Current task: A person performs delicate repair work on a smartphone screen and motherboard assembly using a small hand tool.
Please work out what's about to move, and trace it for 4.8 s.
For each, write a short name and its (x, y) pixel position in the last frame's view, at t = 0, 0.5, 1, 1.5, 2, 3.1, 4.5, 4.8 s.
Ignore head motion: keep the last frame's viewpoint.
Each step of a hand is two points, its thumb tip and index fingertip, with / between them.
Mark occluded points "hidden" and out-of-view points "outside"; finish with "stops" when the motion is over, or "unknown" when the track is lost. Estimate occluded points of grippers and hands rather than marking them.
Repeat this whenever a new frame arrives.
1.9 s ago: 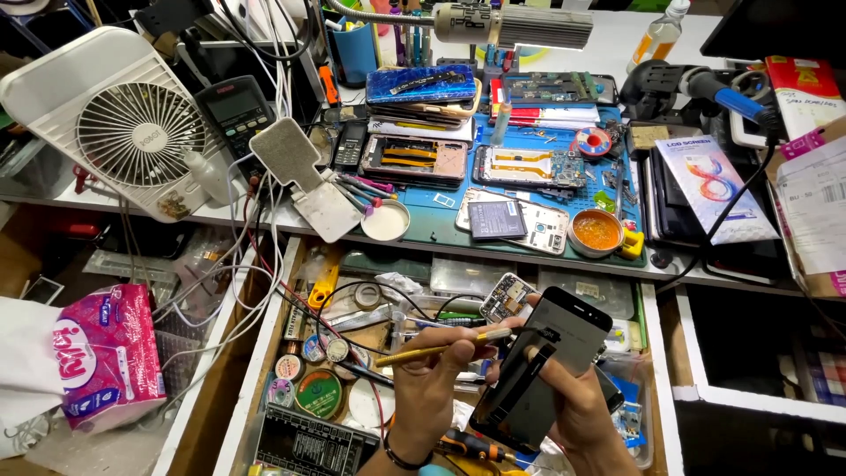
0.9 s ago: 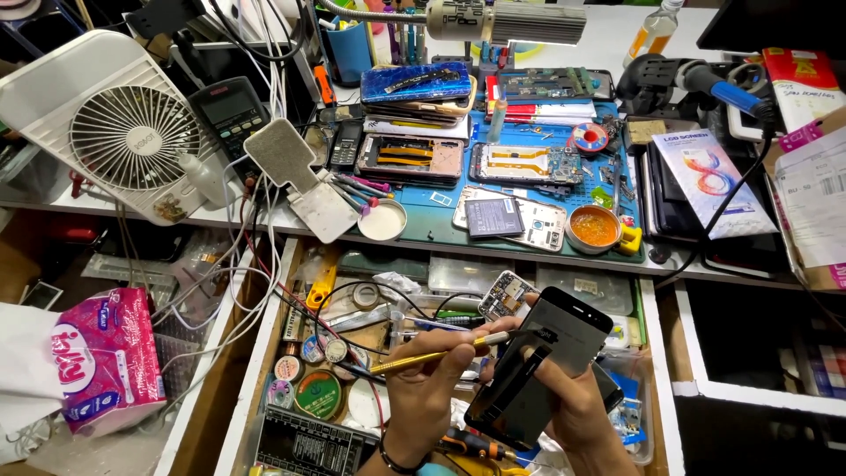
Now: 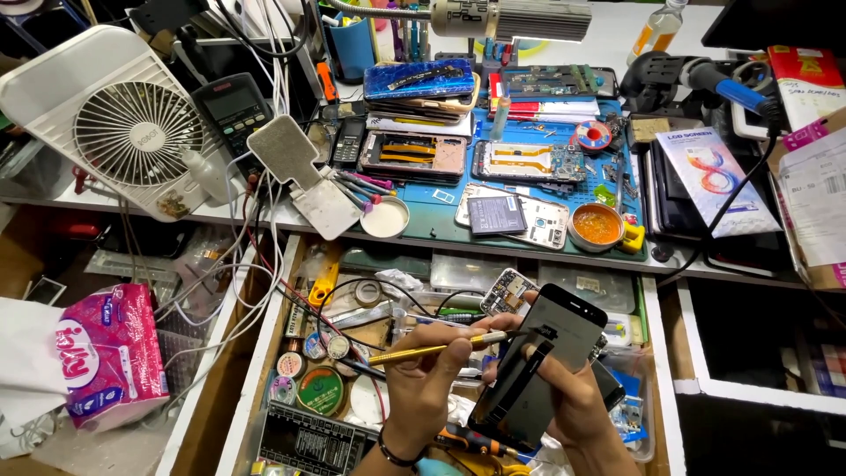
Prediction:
black smartphone screen with flex cable: (538, 368) (539, 367) (538, 367) (539, 369) (540, 365) (541, 369) (554, 357) (537, 361)
gold-handled precision knife: (440, 348) (439, 348) (437, 345) (439, 349) (439, 349) (431, 343) (459, 344) hidden
left hand: (465, 342)/(469, 342) (462, 343)/(467, 338) (459, 342)/(464, 336) (462, 344)/(465, 341) (462, 344)/(467, 340) (449, 337)/(460, 334) (453, 329)/(457, 312) (527, 337)/(526, 327)
right hand: (536, 354)/(524, 296) (534, 354)/(524, 296) (536, 353)/(523, 297) (535, 355)/(523, 297) (538, 354)/(525, 295) (535, 350)/(527, 295) (548, 357)/(552, 278) (529, 370)/(513, 309)

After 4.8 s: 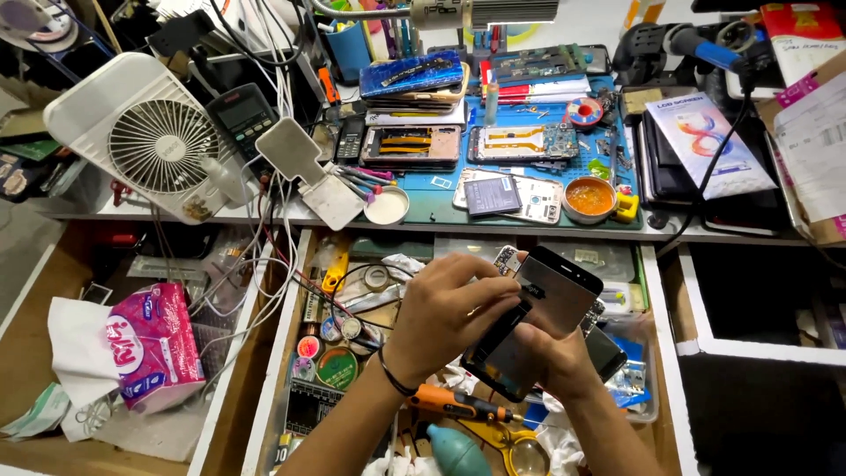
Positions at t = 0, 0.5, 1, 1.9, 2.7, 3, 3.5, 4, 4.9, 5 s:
black smartphone screen with flex cable: (533, 323) (532, 324) (538, 323) (558, 301) (536, 315) (535, 317) stops
gold-handled precision knife: hidden hidden hidden (470, 313) (387, 253) (412, 265) (450, 301) (461, 307) stops
left hand: (516, 297)/(514, 287) (522, 290)/(521, 282) (513, 287)/(509, 275) (456, 334)/(453, 319) (376, 258)/(374, 250) (414, 271)/(404, 262) (464, 301)/(456, 296) (475, 305)/(467, 303) (471, 307)/(464, 312) (472, 308)/(464, 313)
right hand: (523, 330)/(510, 278) (511, 334)/(512, 288) (535, 319)/(536, 254) (553, 295)/(555, 252) (529, 318)/(529, 250) (535, 314)/(524, 252) (529, 325)/(521, 255) stops

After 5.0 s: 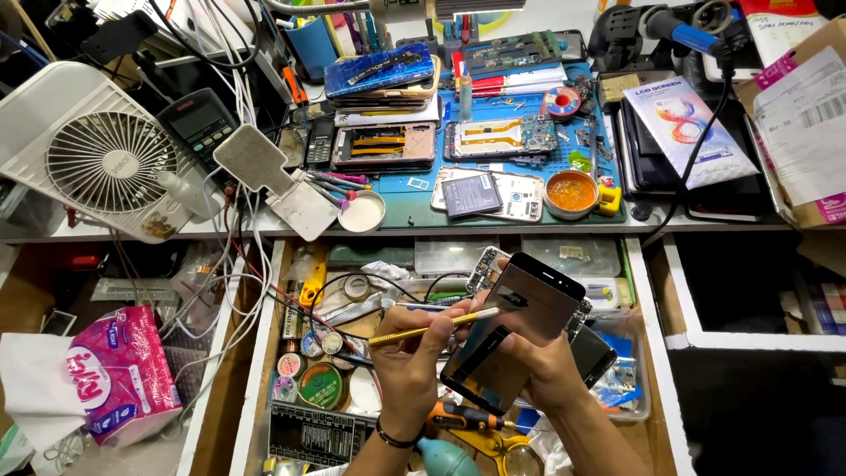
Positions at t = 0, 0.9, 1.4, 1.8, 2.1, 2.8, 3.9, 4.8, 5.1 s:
right hand: (502, 336)/(499, 260) (503, 339)/(500, 263) (501, 339)/(487, 282) (498, 338)/(502, 260) (501, 337)/(502, 261) (523, 298)/(517, 245) (512, 312)/(502, 260) (510, 319)/(504, 262) (507, 317)/(501, 263)

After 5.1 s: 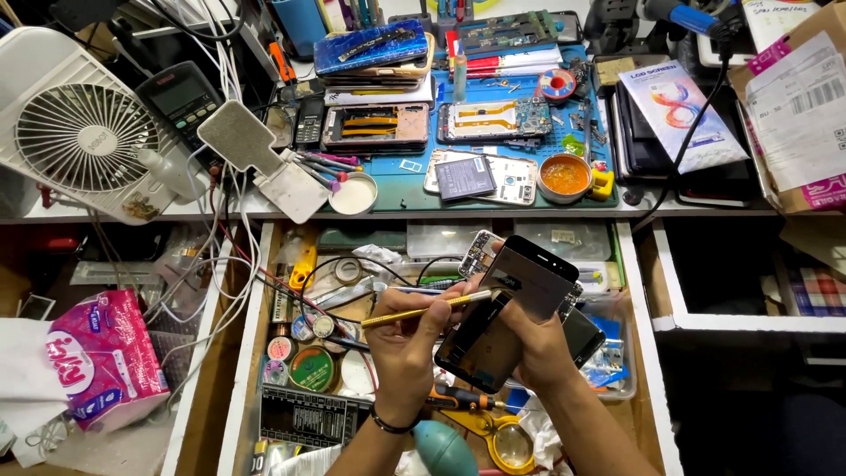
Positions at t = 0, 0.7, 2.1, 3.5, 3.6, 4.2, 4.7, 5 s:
left hand: (446, 304)/(438, 306) (446, 310)/(436, 305) (444, 309)/(436, 309) (440, 310)/(432, 308) (440, 308)/(434, 309) (445, 303)/(437, 301) (445, 309)/(439, 307) (424, 303)/(422, 299)

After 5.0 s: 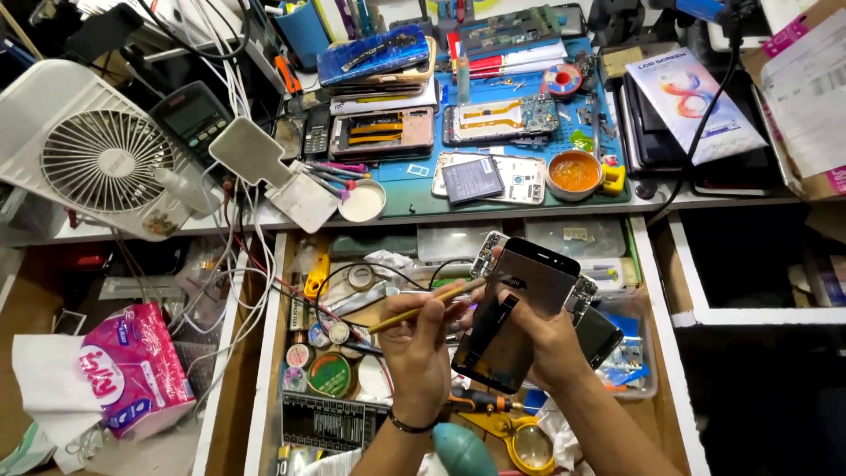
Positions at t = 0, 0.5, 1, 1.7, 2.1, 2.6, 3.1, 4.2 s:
gold-handled precision knife: (428, 305) (383, 283) (444, 309) hidden hidden hidden hidden hidden
left hand: (435, 305)/(433, 301) (398, 317)/(392, 257) (427, 289)/(442, 276) (488, 287)/(479, 280) (516, 281)/(508, 276) (521, 275)/(511, 266) (510, 281)/(505, 283) (504, 271)/(502, 279)
right hand: (509, 299)/(494, 250) (516, 324)/(509, 237) (516, 330)/(507, 232) (494, 302)/(501, 234) (495, 310)/(499, 270) (489, 309)/(490, 277) (490, 304)/(490, 275) (483, 301)/(487, 263)

